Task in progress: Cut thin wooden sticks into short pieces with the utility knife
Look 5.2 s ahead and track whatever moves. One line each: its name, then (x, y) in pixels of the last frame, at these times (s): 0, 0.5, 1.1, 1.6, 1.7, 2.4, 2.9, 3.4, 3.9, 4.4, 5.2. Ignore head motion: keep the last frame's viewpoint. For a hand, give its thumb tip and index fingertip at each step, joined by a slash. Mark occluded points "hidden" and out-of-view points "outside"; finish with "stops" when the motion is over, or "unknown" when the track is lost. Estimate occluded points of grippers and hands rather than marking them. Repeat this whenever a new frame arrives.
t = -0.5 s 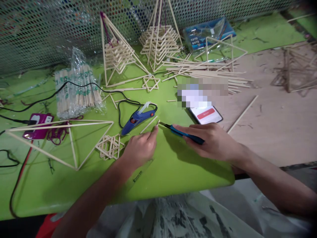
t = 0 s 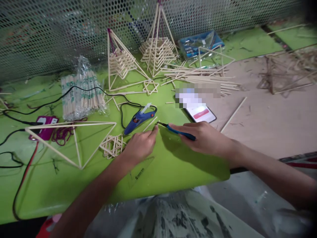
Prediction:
right hand: (184, 135)/(168, 126) (179, 137)/(168, 126) (180, 139)/(170, 126) (181, 141)/(171, 127) (182, 141)/(172, 128) (182, 142)/(172, 129) (182, 142)/(173, 129) (179, 139)/(169, 126) (178, 138)/(168, 126) (176, 136)/(166, 125) (183, 142)/(174, 129)

